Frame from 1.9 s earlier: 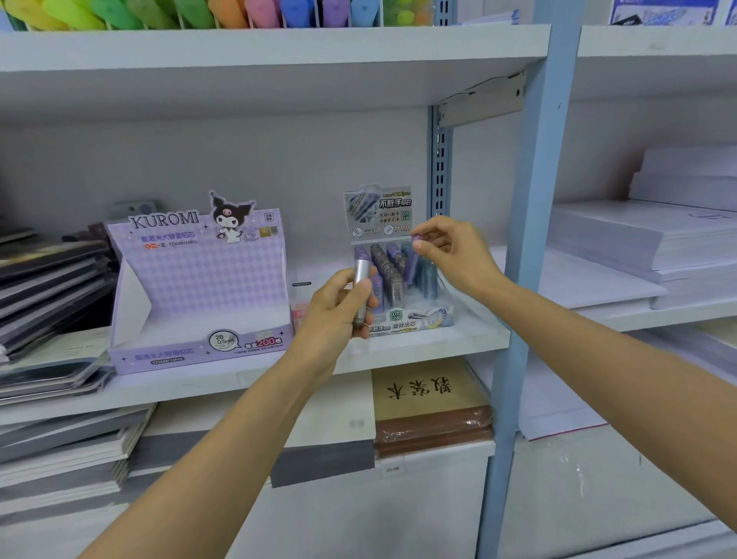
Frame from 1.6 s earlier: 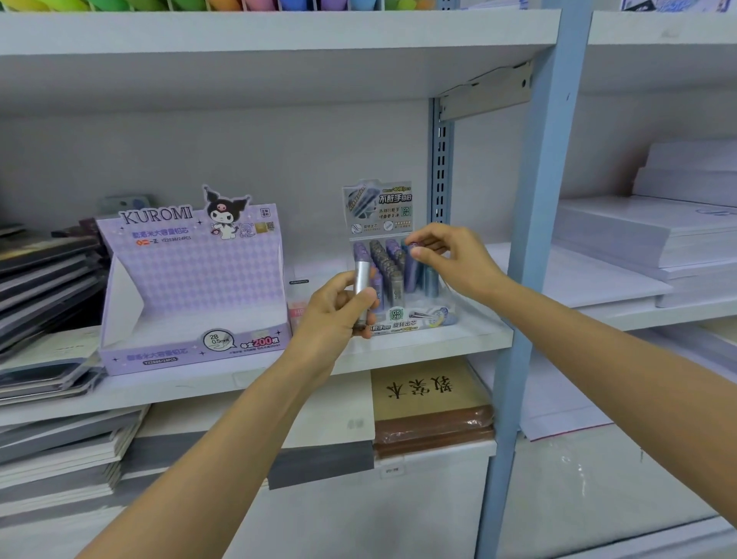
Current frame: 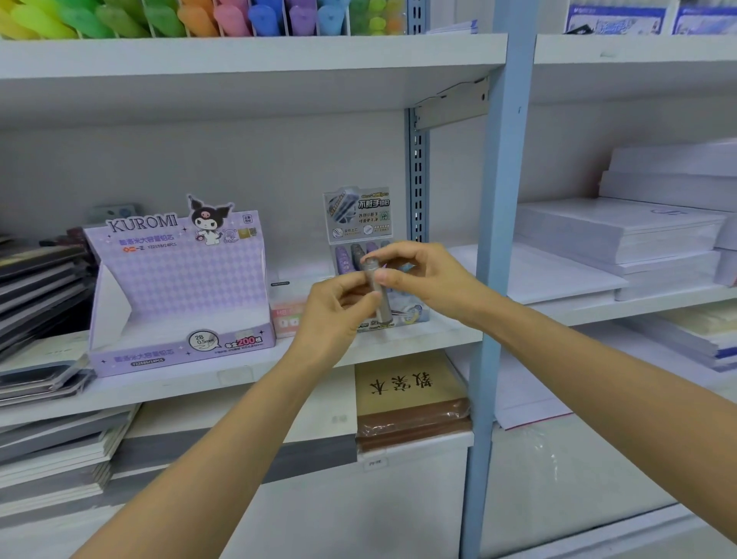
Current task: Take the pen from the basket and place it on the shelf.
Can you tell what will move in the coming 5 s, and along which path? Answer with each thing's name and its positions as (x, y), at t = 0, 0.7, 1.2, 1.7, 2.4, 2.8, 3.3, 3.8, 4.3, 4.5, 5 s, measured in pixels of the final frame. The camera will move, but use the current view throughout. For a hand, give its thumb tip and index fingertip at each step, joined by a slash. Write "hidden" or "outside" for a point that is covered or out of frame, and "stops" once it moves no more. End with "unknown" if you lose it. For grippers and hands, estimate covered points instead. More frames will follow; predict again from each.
silver-gray lead refill tube: (378, 290) (393, 277) (389, 279) hidden hidden hidden hidden hidden hidden hidden hidden
left hand: (378, 292)/(390, 273) (377, 347)/(371, 301) (374, 351)/(371, 300) (303, 427)/(308, 397) outside outside outside outside outside outside outside
right hand: (373, 272)/(363, 259) (396, 274)/(392, 261) (390, 271)/(385, 259) (330, 392)/(322, 392) outside outside outside outside outside outside outside

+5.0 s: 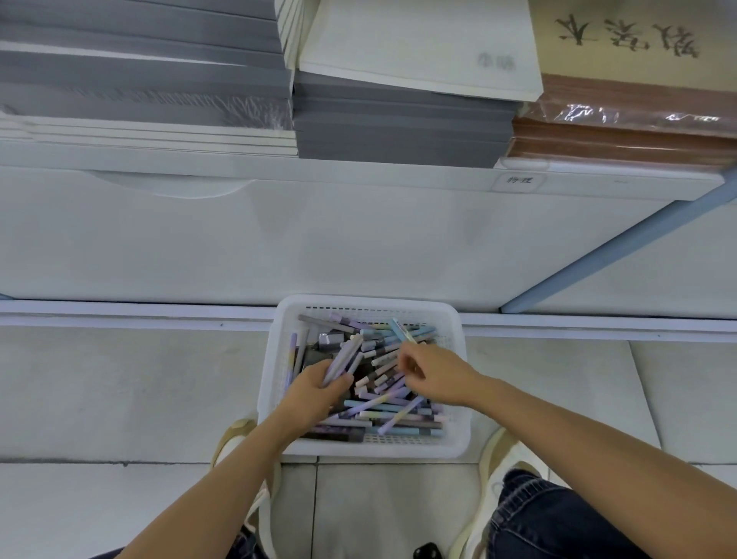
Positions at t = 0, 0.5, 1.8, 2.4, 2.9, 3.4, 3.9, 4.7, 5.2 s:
purple-yellow gradient pen: hidden (380, 381) (360, 198) outside hidden hidden hidden hidden hidden
purple-yellow gradient pen: (346, 362) (324, 352) (265, 170) hidden hidden hidden hidden hidden hidden
gray pen: (339, 360) (318, 352) (209, 179) hidden hidden hidden hidden hidden hidden
left hand: (350, 374)/(338, 388) (330, 364)/(319, 379) (268, 214)/(257, 247) unknown
right hand: (404, 373)/(401, 370) (396, 385)/(398, 385) (444, 219)/(435, 234) unknown

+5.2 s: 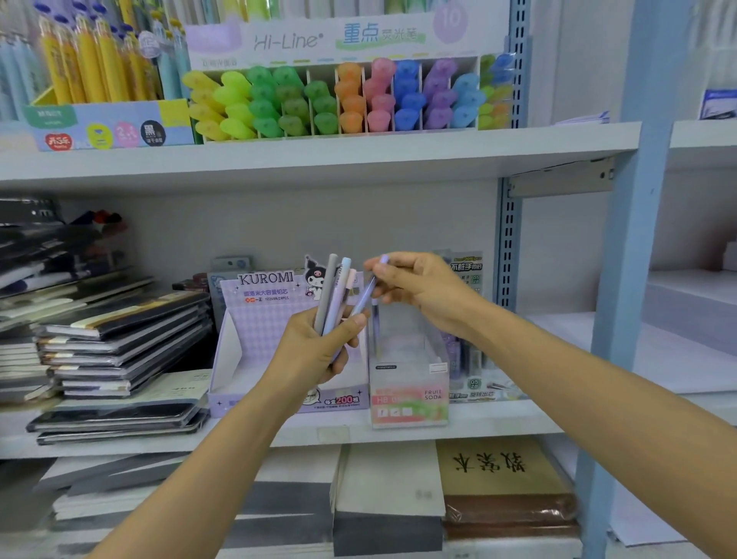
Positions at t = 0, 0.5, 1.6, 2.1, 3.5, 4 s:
purple-yellow gradient pen: (362, 302) (403, 295) (389, 321) hidden (388, 326) (388, 326)
pastel pen with light blue cap: (336, 301) (332, 306) (337, 304) (363, 313) (412, 308) (403, 315)
solid lavender pen: hidden hidden hidden (356, 311) (338, 312) (349, 316)
pale pink gradient pen: (346, 302) hidden (341, 327) (366, 328) (346, 313) (356, 312)
gray pen: (325, 297) (320, 299) (321, 307) (348, 309) (330, 306) (341, 310)
left hand: (359, 314)/(359, 320) (340, 310)/(356, 323) (344, 310)/(366, 321) (371, 317)/(387, 330) (354, 306)/(372, 308) (357, 315)/(364, 321)
right hand: (376, 269)/(365, 270) (415, 261)/(411, 266) (388, 293)/(390, 287) (375, 267)/(369, 274) (423, 282)/(419, 281) (405, 290)/(406, 279)

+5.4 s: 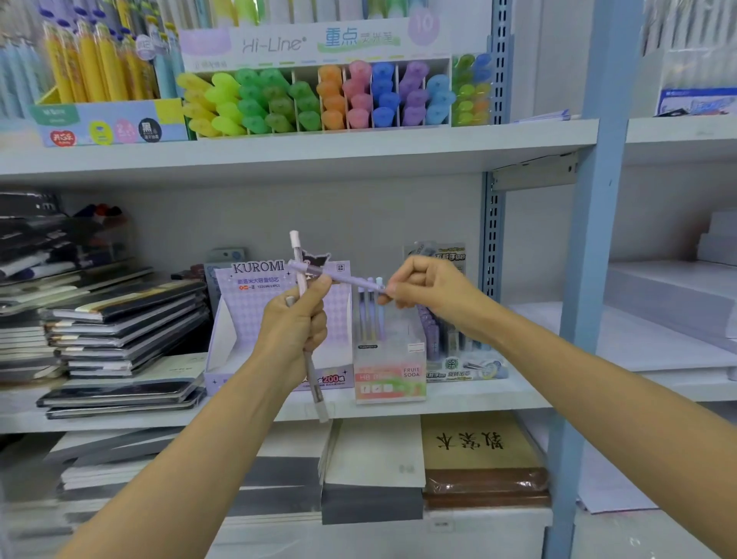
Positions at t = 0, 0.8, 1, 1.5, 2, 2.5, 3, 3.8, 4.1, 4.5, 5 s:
solid lavender pen: (337, 277) (397, 274) (399, 294) (392, 302) (387, 309) stops
pale pink gradient pen: (302, 282) (342, 281) (348, 283) (354, 289) (362, 290) (409, 264) (400, 302) (397, 309) stops
gray pen: (311, 363) (321, 363) (329, 364) (327, 354) (325, 344) (323, 333) (331, 313) (349, 312) (361, 305) (341, 283) (388, 262)
left hand: (329, 278)/(329, 289) (331, 299)/(358, 296) (342, 295)/(361, 302) (347, 294)/(364, 308) (357, 294)/(372, 309) (335, 306)/(352, 306) (337, 304)/(356, 310) (356, 305)/(374, 301) (367, 309)/(378, 306) (328, 278)/(332, 281) (370, 303)/(366, 290)
right hand: (386, 290)/(390, 288) (407, 238)/(402, 246) (403, 260)/(399, 267) (390, 276)/(395, 271) (383, 254)/(374, 251) (435, 236)/(429, 231) (405, 270)/(402, 272) (398, 263)/(397, 257) (376, 265)/(371, 265) (389, 301)/(389, 302) (391, 229)/(392, 228)

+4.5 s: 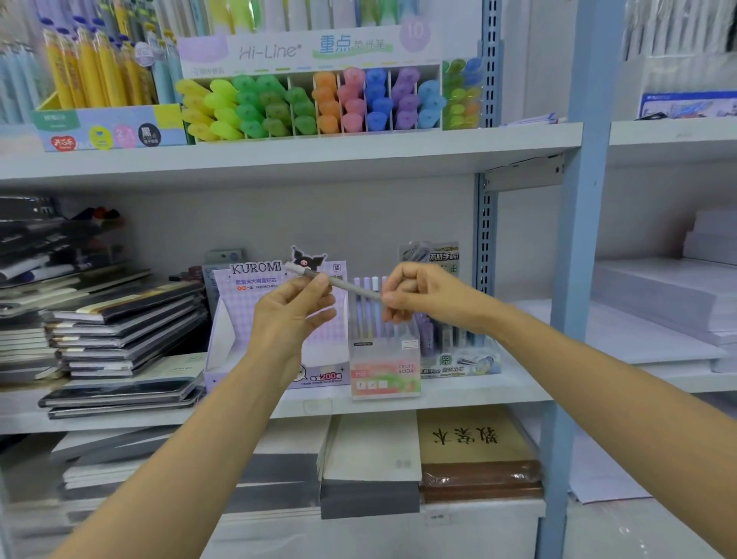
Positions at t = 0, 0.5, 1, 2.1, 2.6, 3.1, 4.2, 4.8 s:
gray pen: (337, 282) (383, 262) (400, 301) (399, 314) hidden hidden hidden hidden
left hand: (325, 277)/(329, 280) (366, 301)/(362, 289) (379, 380)/(376, 329) (375, 379)/(370, 326) outside outside outside outside
right hand: (384, 300)/(384, 300) (386, 230)/(386, 229) (395, 278)/(399, 277) (397, 284)/(395, 273) outside outside outside outside

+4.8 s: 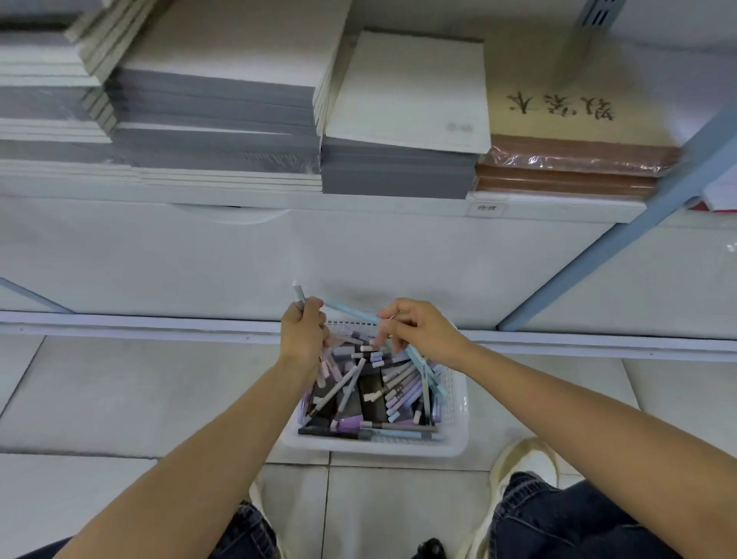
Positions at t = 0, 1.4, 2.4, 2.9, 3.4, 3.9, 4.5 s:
bunch of gray and purple pens: (311, 328) outside outside hidden hidden hidden outside

